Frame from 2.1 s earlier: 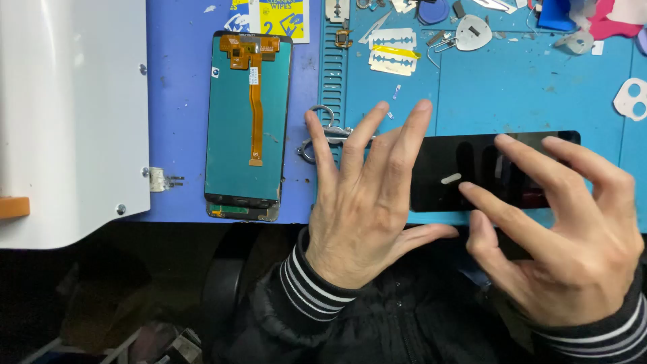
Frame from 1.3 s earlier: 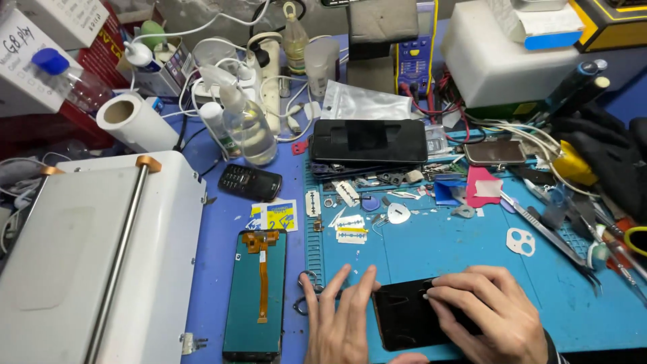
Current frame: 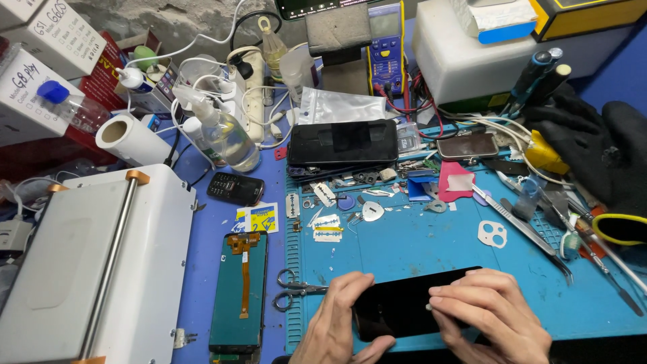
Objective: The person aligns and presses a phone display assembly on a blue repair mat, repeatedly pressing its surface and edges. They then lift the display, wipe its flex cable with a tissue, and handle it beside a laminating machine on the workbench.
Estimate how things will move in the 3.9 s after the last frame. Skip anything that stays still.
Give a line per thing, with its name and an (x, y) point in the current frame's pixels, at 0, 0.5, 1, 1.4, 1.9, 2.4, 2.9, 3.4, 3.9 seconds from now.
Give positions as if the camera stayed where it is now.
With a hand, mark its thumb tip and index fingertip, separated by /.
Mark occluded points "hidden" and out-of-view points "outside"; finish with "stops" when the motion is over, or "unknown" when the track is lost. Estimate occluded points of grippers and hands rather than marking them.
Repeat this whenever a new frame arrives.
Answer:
black phone display panel: (420, 304) (436, 299) (439, 301) (433, 300) (416, 299) (411, 306) stops
small grey roll of adhesive: (429, 306) (428, 304) (426, 307) (410, 306) (396, 310) (374, 304) (373, 302) (369, 301) (365, 300)
left hand: (393, 336)/(371, 277) (412, 330)/(376, 265) (416, 336)/(379, 265) (412, 338)/(367, 270) (403, 342)/(352, 273) (405, 357)/(345, 278) (406, 356)/(349, 280) (397, 357)/(351, 282) (401, 358)/(345, 280)
right hand: (428, 304)/(430, 297) (432, 304)/(430, 296) (430, 305)/(428, 300) (416, 310)/(415, 300) (406, 304)/(405, 303) (389, 294)/(383, 299) (397, 327)/(385, 302) (377, 317)/(368, 289) (388, 321)/(379, 302)

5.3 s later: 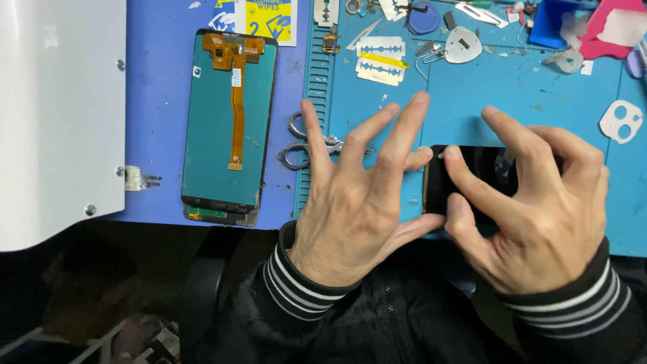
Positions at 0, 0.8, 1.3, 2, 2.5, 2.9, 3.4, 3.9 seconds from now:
black phone display panel: (510, 185) (519, 186) (518, 185) (523, 187) stops
small grey roll of adhesive: (443, 155) (464, 167) (464, 167) (464, 167) (464, 167) (472, 174) (460, 157) (464, 165)
left hand: (442, 226)/(424, 127) (456, 228)/(420, 117) (450, 225)/(422, 123) (448, 223)/(424, 122) (462, 230)/(426, 113) (463, 229)/(428, 121) (455, 221)/(424, 126) (455, 228)/(425, 122)
right hand: (456, 190)/(450, 156) (493, 206)/(480, 188) (452, 201)/(455, 162) (449, 197)/(455, 153) (480, 218)/(473, 185) (461, 212)/(465, 180) (462, 182)/(464, 144) (462, 194)/(469, 162)

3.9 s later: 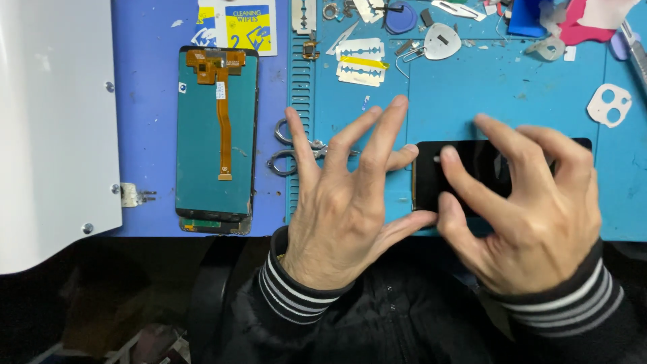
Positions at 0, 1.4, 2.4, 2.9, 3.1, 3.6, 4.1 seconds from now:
small grey roll of adhesive: (438, 159) (427, 177) (424, 162) (425, 172) (426, 170) (426, 164) (425, 172)
left hand: (441, 221)/(395, 120) (439, 222)/(396, 127) (430, 215)/(398, 126) (436, 220)/(396, 123) (441, 219)/(399, 126) (431, 223)/(400, 126) (437, 222)/(397, 124)
right hand: (443, 188)/(447, 155) (434, 206)/(440, 176) (428, 178)/(430, 147) (437, 202)/(435, 172) (438, 202)/(436, 168) (424, 186)/(433, 153) (427, 206)/(435, 169)

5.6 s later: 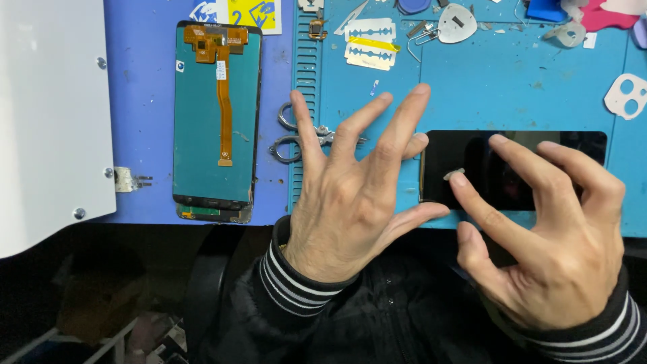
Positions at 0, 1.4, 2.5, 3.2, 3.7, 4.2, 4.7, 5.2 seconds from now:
small grey roll of adhesive: (453, 174) (458, 162) (439, 165) (444, 176) (448, 184) (447, 166) (453, 194) (444, 191)
left hand: (456, 214)/(417, 109) (449, 216)/(420, 103) (446, 215)/(422, 110) (453, 207)/(438, 115) (457, 205)/(439, 116) (447, 205)/(438, 120) stops
right hand: (467, 215)/(460, 177) (448, 210)/(450, 163) (451, 198)/(447, 157) (455, 217)/(454, 176) (459, 232)/(456, 185) (452, 202)/(455, 149) (474, 229)/(470, 193) (452, 243)/(449, 190)

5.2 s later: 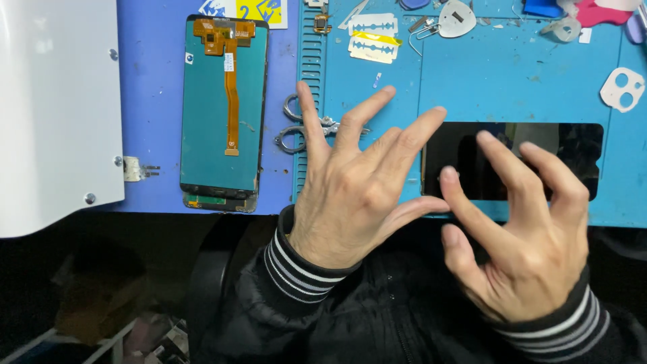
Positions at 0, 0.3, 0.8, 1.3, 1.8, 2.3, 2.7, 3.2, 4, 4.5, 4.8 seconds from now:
small grey roll of adhesive: (443, 177) (442, 175) (441, 173) (439, 170) (440, 162) (445, 182) (441, 171) (435, 185) (436, 178) (434, 178) (443, 198)
left hand: (456, 205)/(439, 109) (459, 234)/(441, 118) (446, 228)/(447, 115) (457, 229)/(443, 111) (451, 222)/(444, 111) (456, 227)/(445, 111) (441, 211)/(444, 113) (447, 227)/(443, 109) (444, 224)/(443, 111) (451, 227)/(441, 112) (454, 230)/(442, 113)
right hand: (451, 226)/(448, 177) (444, 229)/(445, 167) (442, 204)/(448, 162) (451, 210)/(445, 175) (448, 199)/(449, 159) (455, 209)/(462, 172) (431, 199)/(449, 156) (437, 221)/(441, 187) (439, 210)/(448, 177) (445, 206)/(446, 173) (462, 253)/(449, 204)

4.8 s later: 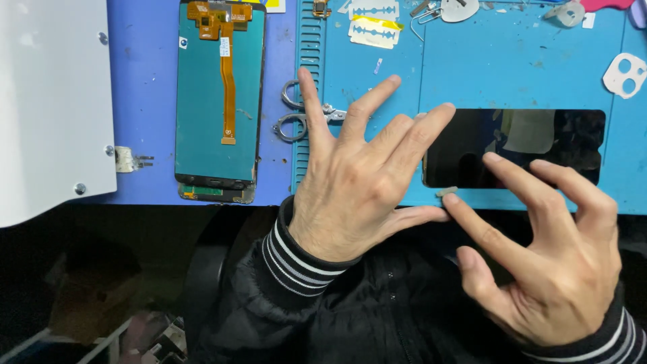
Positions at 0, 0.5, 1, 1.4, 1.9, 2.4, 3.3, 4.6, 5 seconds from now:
small grey roll of adhesive: (446, 191) (447, 187) (442, 178) (445, 185) (444, 190) hidden hidden (436, 187) hidden
left hand: (456, 224)/(447, 103) (452, 224)/(445, 104) (453, 226)/(445, 106) (449, 227)/(445, 106) (451, 227)/(447, 106) (445, 222)/(445, 109) (444, 221)/(446, 109) (446, 224)/(448, 106) (442, 221)/(448, 106)
right hand: (465, 246)/(452, 197) (464, 229)/(455, 194) (461, 220)/(448, 185) (474, 222)/(458, 193) (469, 229)/(460, 192) (423, 239)/(433, 178) (436, 222)/(426, 176) (445, 230)/(443, 191) (439, 214)/(432, 169)

